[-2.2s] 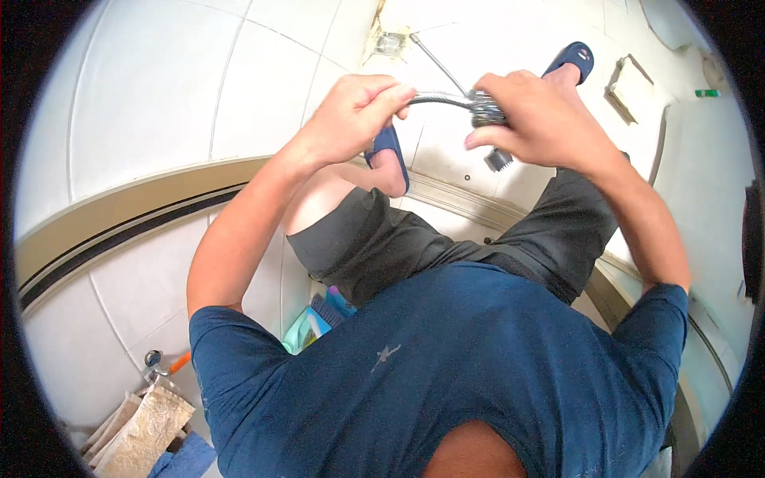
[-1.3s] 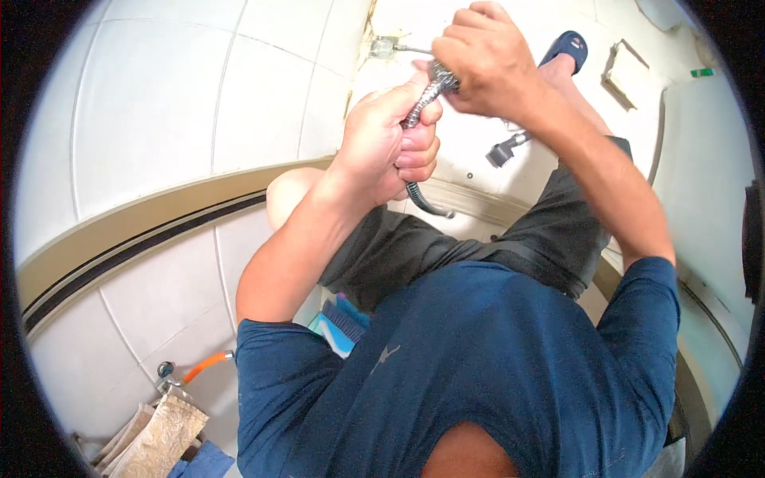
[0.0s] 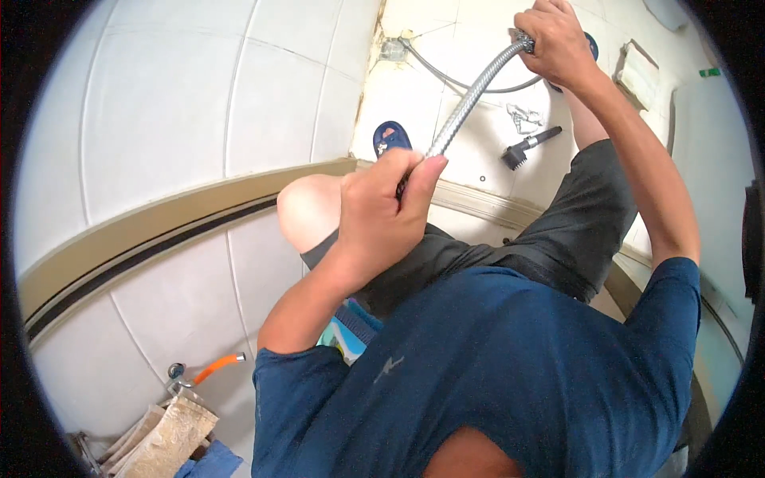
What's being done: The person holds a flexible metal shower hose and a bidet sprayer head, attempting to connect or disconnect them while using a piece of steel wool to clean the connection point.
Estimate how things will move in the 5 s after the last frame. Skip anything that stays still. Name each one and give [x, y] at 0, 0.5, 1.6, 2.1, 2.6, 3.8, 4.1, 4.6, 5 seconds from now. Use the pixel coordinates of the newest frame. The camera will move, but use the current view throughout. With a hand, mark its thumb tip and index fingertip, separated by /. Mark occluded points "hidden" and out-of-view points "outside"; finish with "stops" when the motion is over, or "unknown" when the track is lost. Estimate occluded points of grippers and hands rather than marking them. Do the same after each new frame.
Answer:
flexible metal shower hose: [473, 93] [465, 98] [447, 106] [430, 102] [418, 104] [417, 112] [392, 133] [393, 79] [439, 102]
steel wool scrubber: [525, 42] [529, 49] [516, 41] [467, 68] [452, 70] [442, 78] [407, 114] [421, 127] [481, 70]
left hand: [435, 153]/[417, 167] [405, 163]/[391, 158] [363, 160]/[369, 217] [424, 143]/[423, 124] [423, 125]/[431, 110] [390, 113]/[399, 158] [385, 105]/[394, 147] [389, 134]/[382, 143] [385, 147]/[383, 129]
right hand: [527, 45]/[533, 40] [532, 53]/[536, 50] [519, 43]/[524, 41] [470, 75]/[483, 69] [431, 80]/[446, 63] [445, 70]/[456, 68] [408, 106]/[416, 98] [422, 137]/[424, 122] [478, 67]/[482, 59]

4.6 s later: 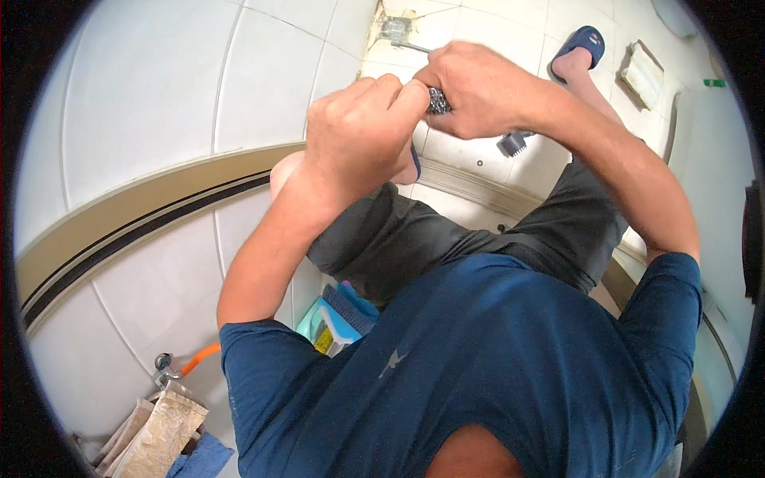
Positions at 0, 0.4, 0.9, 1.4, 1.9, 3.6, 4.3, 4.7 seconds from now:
flexible metal shower hose: [415, 48] [460, 77] [443, 69] [436, 71] [436, 76] [426, 114] [451, 93] [431, 102]
steel wool scrubber: [438, 102] [504, 52] [501, 41] [487, 35] [470, 45] [436, 108] [522, 38] [474, 49]
left hand: [407, 104]/[399, 112] [401, 117]/[402, 97] [411, 108]/[393, 114] [381, 85]/[380, 148] [391, 88]/[390, 149] [405, 127]/[419, 103] [382, 123]/[382, 182] [388, 122]/[394, 182]
right hand: [438, 111]/[441, 96] [501, 49]/[506, 41] [499, 45]/[507, 39] [486, 38]/[493, 33] [470, 50]/[484, 45] [435, 98]/[453, 92] [507, 31]/[523, 38] [472, 46]/[481, 47]

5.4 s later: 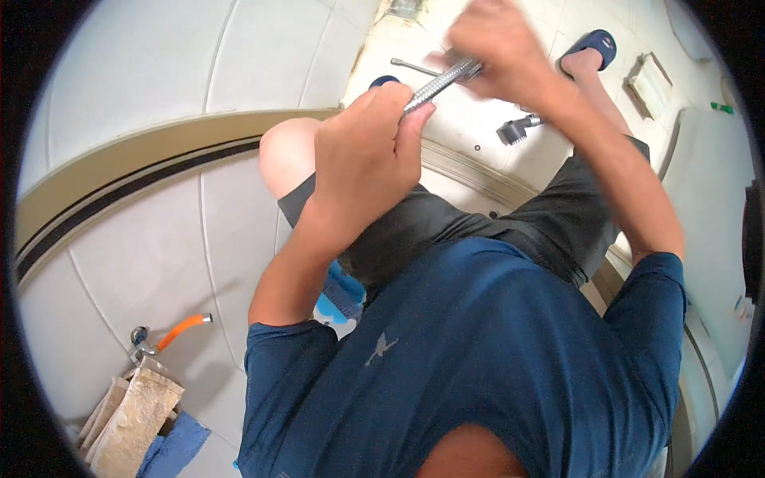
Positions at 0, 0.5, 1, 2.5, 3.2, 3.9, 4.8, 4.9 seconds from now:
flexible metal shower hose: [438, 84] [460, 77] [445, 67] [439, 58] [440, 91] [458, 90] [417, 95] [448, 63]
steel wool scrubber: [467, 65] [499, 58] [498, 33] [480, 30] [452, 63] [502, 43] [451, 72] [502, 25]
left hand: [429, 108]/[405, 116] [420, 105]/[409, 98] [393, 93]/[393, 141] [375, 93]/[391, 152] [414, 85]/[426, 144] [442, 141]/[425, 138] [423, 114]/[410, 114] [394, 102]/[403, 126]
right hand: [456, 63]/[471, 57] [490, 55]/[500, 49] [510, 41]/[509, 35] [469, 34]/[488, 24] [433, 61]/[460, 55] [500, 44]/[512, 46] [453, 63]/[467, 62] [503, 28]/[511, 27]

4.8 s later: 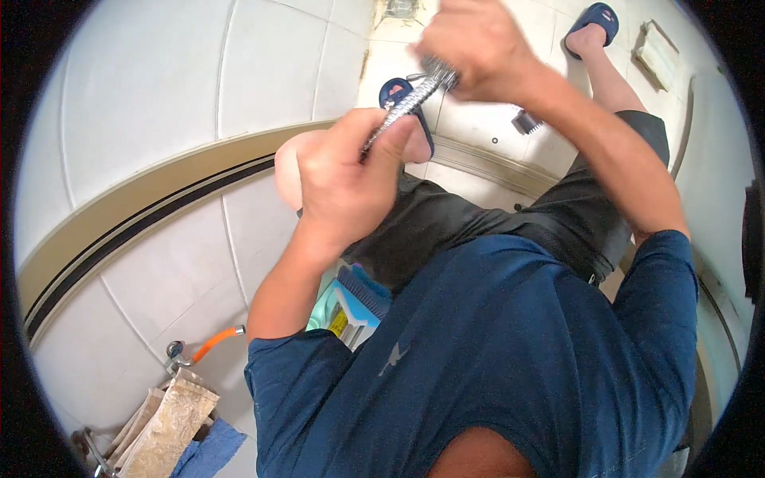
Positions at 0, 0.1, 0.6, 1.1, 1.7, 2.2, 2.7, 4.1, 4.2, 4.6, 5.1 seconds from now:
flexible metal shower hose: [409, 103] [437, 64] [409, 62] [414, 55] [438, 111] [470, 82] [457, 68] [459, 65] [433, 108] [455, 76] [445, 76]
steel wool scrubber: [441, 73] [489, 15] [508, 30] [518, 37] [468, 90] [498, 52] [492, 32] [496, 42] [446, 102] [484, 51] [463, 69]
left hand: [413, 123]/[403, 125] [385, 115]/[400, 136] [322, 113]/[337, 166] [324, 107]/[337, 159] [453, 121]/[444, 98] [439, 118]/[443, 145] [423, 93]/[434, 135] [438, 107]/[432, 136] [460, 104]/[445, 111] [446, 108]/[430, 121] [461, 94]/[439, 98]
right hand: [442, 64]/[455, 60] [490, 17]/[498, 15] [501, 59]/[514, 51] [514, 70]/[521, 64] [469, 117]/[475, 104] [497, 43]/[470, 22] [491, 36]/[467, 12] [488, 34]/[471, 23] [449, 76]/[444, 70] [482, 41]/[477, 39] [460, 53]/[462, 52]

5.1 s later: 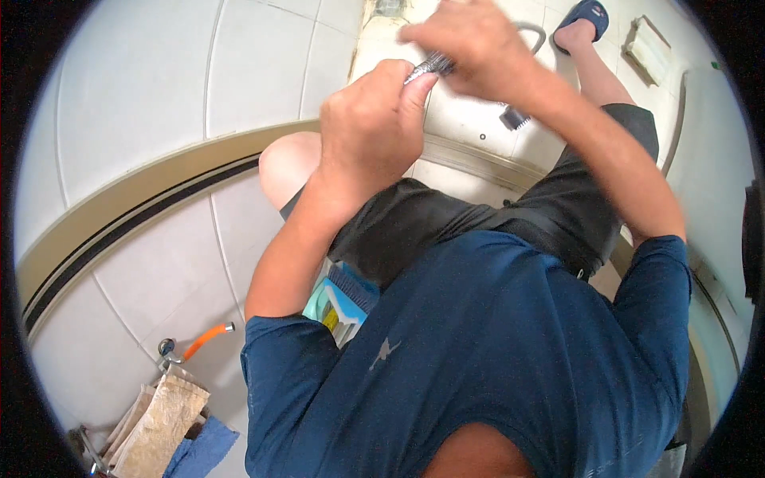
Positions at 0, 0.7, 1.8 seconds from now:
steel wool scrubber: [440, 63] [457, 27] [477, 14]
left hand: [434, 88]/[412, 93] [386, 105]/[401, 154] [375, 140]/[390, 194]
right hand: [437, 48]/[437, 47] [459, 25]/[466, 25] [480, 21]/[484, 20]

